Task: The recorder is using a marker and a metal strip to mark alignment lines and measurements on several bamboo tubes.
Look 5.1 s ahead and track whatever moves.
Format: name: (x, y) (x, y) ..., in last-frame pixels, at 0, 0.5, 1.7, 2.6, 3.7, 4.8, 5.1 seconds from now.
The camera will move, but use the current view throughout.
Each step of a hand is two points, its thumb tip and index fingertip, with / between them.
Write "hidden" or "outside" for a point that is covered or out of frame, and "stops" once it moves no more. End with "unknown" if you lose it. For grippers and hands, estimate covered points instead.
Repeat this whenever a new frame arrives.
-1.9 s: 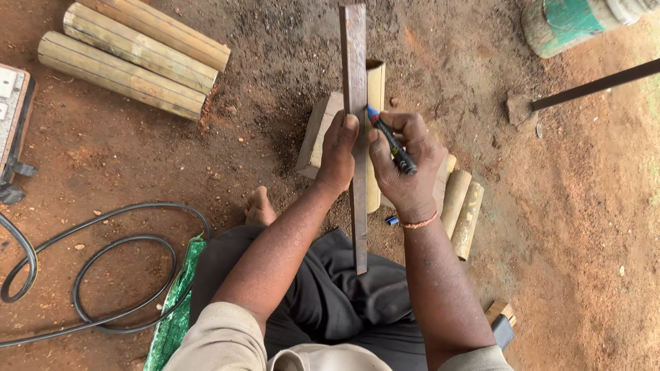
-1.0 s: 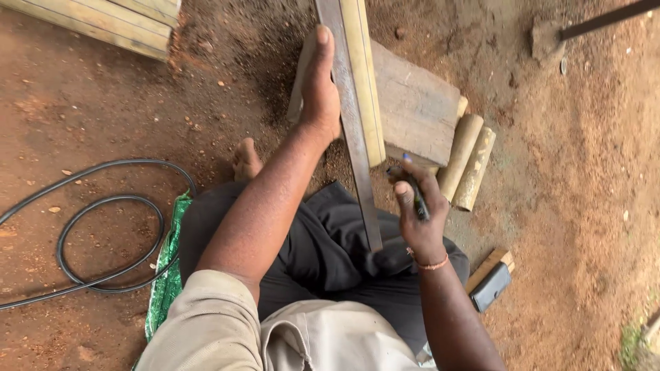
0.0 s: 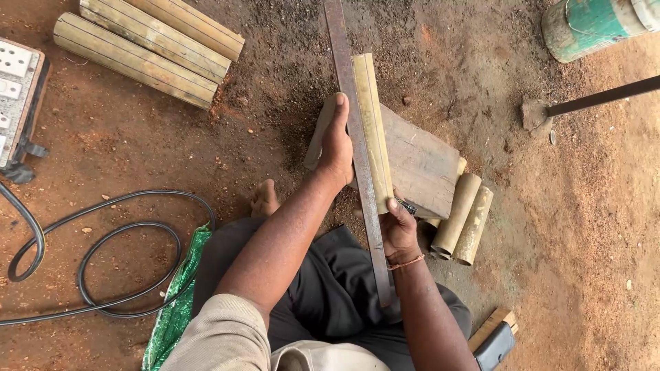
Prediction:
long rusty metal strip: (359, 146) (360, 147) (370, 142) (357, 157) (359, 150) (361, 153) (357, 165)
black marker with blue tip: (406, 206) (406, 208) (405, 118) (395, 239) (405, 192) (388, 176) (383, 224)
left hand: (340, 100)/(357, 103) (345, 101)/(357, 103) (362, 117)/(379, 113) (336, 113)/(339, 90) (346, 107)/(353, 103) (347, 113)/(367, 110) (342, 116)/(346, 101)
right hand: (390, 201)/(376, 179) (389, 201)/(372, 180) (387, 109)/(400, 91) (382, 234)/(384, 223) (384, 187)/(398, 162) (379, 175)/(382, 157) (374, 223)/(378, 207)

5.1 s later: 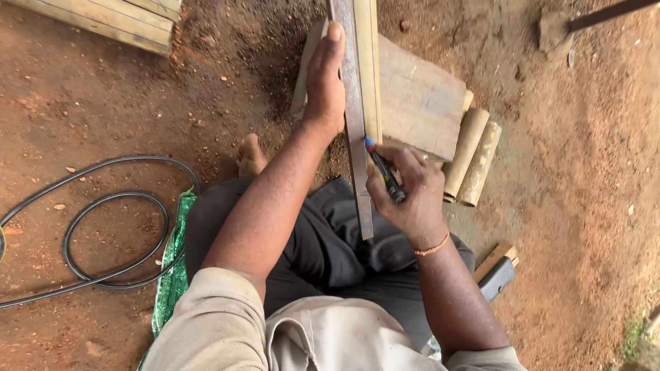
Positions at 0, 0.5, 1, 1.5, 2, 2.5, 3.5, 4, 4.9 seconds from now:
long rusty metal strip: (354, 101) (353, 101) (351, 93) (352, 91) (359, 96) (359, 98) (347, 103) (336, 86) (342, 100)
black marker with blue tip: (385, 170) (411, 160) (401, 156) (397, 158) (422, 53) (409, 56) (384, 191) (381, 155) (382, 165)
bamboo tube with drawn lines: (368, 72) (368, 65) (369, 76) (372, 78) (379, 87) (377, 91) (364, 80) (355, 71) (359, 89)
left hand: (334, 38)/(338, 19) (325, 28)/(342, 25) (330, 27)/(357, 33) (338, 31)/(353, 34) (353, 50)/(373, 46) (356, 51)/(370, 51) (333, 40)/(345, 39) (320, 34)/(323, 18) (334, 40)/(342, 41)
right hand: (374, 168)/(379, 150) (391, 162)/(398, 135) (386, 151)/(368, 127) (382, 154)/(368, 132) (395, 53)/(416, 7) (386, 50)/(401, 14) (369, 190)/(368, 170) (356, 155)/(372, 126) (369, 158)/(351, 139)

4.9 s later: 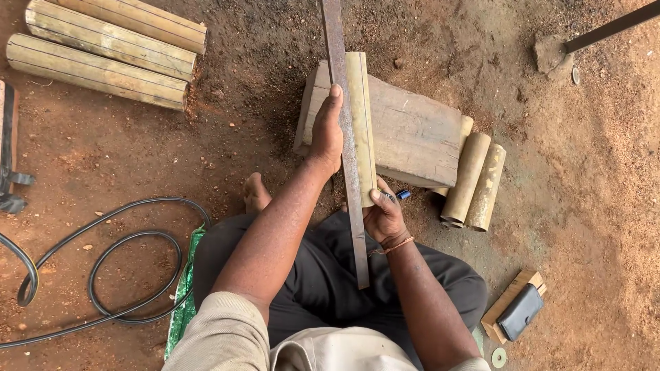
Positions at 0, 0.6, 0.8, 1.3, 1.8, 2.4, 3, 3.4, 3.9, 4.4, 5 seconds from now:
long rusty metal strip: (346, 139) (350, 134) (351, 145) (354, 150) (353, 135) (348, 152) (352, 142) (349, 147) stops
black marker with blue tip: (388, 196) (395, 186) (409, 137) (393, 98) (388, 142) (380, 224) (384, 196) (386, 203) (385, 197) (393, 122) (383, 108)
bamboo tube with drawn lines: (361, 129) (364, 129) (366, 138) (369, 143) (368, 131) (362, 145) (368, 134) (367, 145) stops
left hand: (334, 90)/(345, 89) (338, 93)/(352, 97) (344, 101)/(359, 101) (348, 106)/(362, 104) (345, 95)/(360, 96) (337, 105)/(343, 85) (342, 105)/(359, 97) (341, 103)/(354, 100) (344, 107)/(360, 108) stops
right hand: (374, 190)/(358, 173) (378, 180)/(390, 154) (402, 144)/(401, 107) (375, 96)/(386, 75) (375, 137)/(379, 124) (371, 221)/(371, 207) (360, 200)/(368, 176) (374, 199)/(357, 176) (362, 194)/(373, 165) (378, 120)/(387, 99) (364, 105)/(375, 86)

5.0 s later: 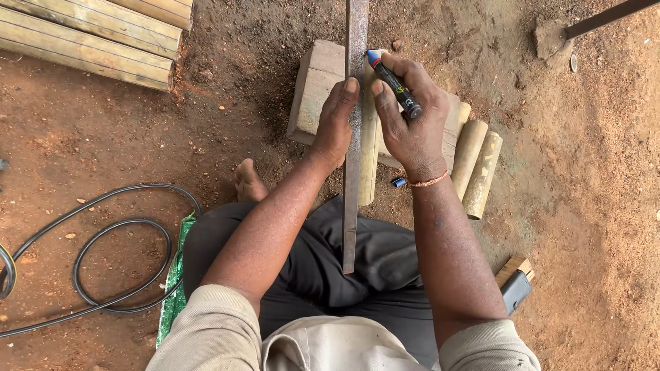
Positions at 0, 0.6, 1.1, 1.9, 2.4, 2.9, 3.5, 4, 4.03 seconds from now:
black marker with blue tip: (394, 85) (386, 141) (381, 196) (387, 177) (390, 177) (392, 176) (401, 86) stops
left hand: (351, 85)/(366, 80) (345, 76)/(365, 75) (342, 85)/(352, 85) (341, 76)/(347, 71) (344, 73)/(353, 69) (350, 77)/(362, 76) (352, 78)/(367, 75) (352, 82)/(368, 81) (353, 82)/(369, 82)
right hand: (374, 81)/(386, 59) (376, 138)/(375, 126) (371, 192)/(374, 177) (369, 174)/(365, 157) (381, 172)/(359, 154) (379, 168)/(375, 148) (385, 84)/(391, 56) (382, 84)/(384, 65) (383, 87)/(384, 70)

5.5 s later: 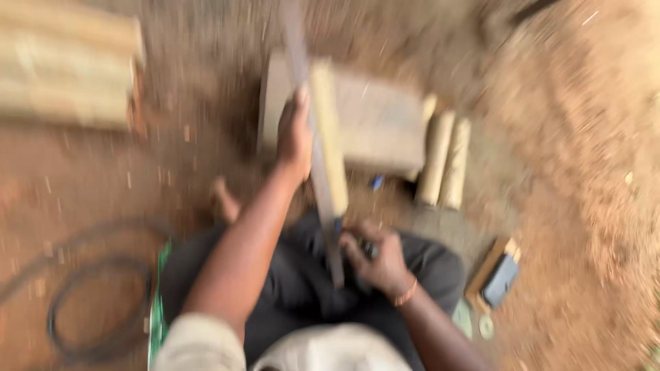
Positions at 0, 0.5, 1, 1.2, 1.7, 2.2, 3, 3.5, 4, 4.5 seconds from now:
long rusty metal strip: (315, 139) (331, 170) (316, 171) (317, 167) (311, 168) (310, 167) (315, 166) (314, 161) (315, 187) (315, 197)
black marker with blue tip: (361, 242) (376, 138) (364, 101) (363, 114) (360, 168) (360, 189) (373, 210) (321, 187) (382, 206) (418, 193)
bamboo tube with drawn lines: (329, 137) (343, 152) (346, 156) (346, 152) (345, 153) (345, 150) (341, 148) (343, 153) (359, 155) (331, 126)
left hand: (300, 94)/(312, 83) (315, 103)/(331, 104) (322, 106)/(336, 103) (323, 104)/(339, 107) (321, 106)/(336, 104) (322, 106)/(334, 104) (316, 106)/(327, 100) (304, 101)/(332, 104) (339, 111)/(306, 93) (324, 111)/(329, 99)
right hand: (344, 240)/(345, 227) (358, 132)/(368, 124) (349, 102)/(359, 91) (350, 114)/(355, 104) (347, 166)/(355, 158) (345, 186)/(355, 178) (359, 217)/(366, 190) (360, 199)/(332, 193) (369, 203)/(363, 188) (412, 201)/(411, 170)

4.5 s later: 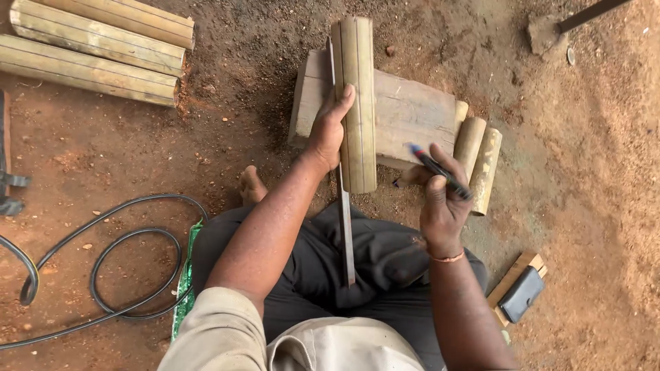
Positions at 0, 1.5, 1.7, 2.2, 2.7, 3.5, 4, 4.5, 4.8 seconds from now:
black marker with blue tip: (440, 171) (387, 175) (389, 177) (384, 168) (384, 168) (422, 181) (452, 211) (442, 204) (426, 183)
bamboo tube with drawn lines: (356, 105) (345, 108) (342, 108) (335, 109) (330, 108) (255, 82) outside outside outside
left hand: (349, 88)/(355, 79) (312, 77)/(363, 89) (306, 80)/(363, 83) (287, 79)/(352, 82) (281, 74)/(347, 81) (169, 36)/(260, 54) outside outside (281, 293)/(284, 265)
right hand: (433, 179)/(434, 149) (372, 175)/(373, 150) (374, 174)/(368, 152) (383, 172)/(372, 150) (359, 175)/(376, 149) (400, 180)/(413, 161) (436, 203)/(447, 200) (425, 199)/(436, 196) (413, 172)/(428, 164)

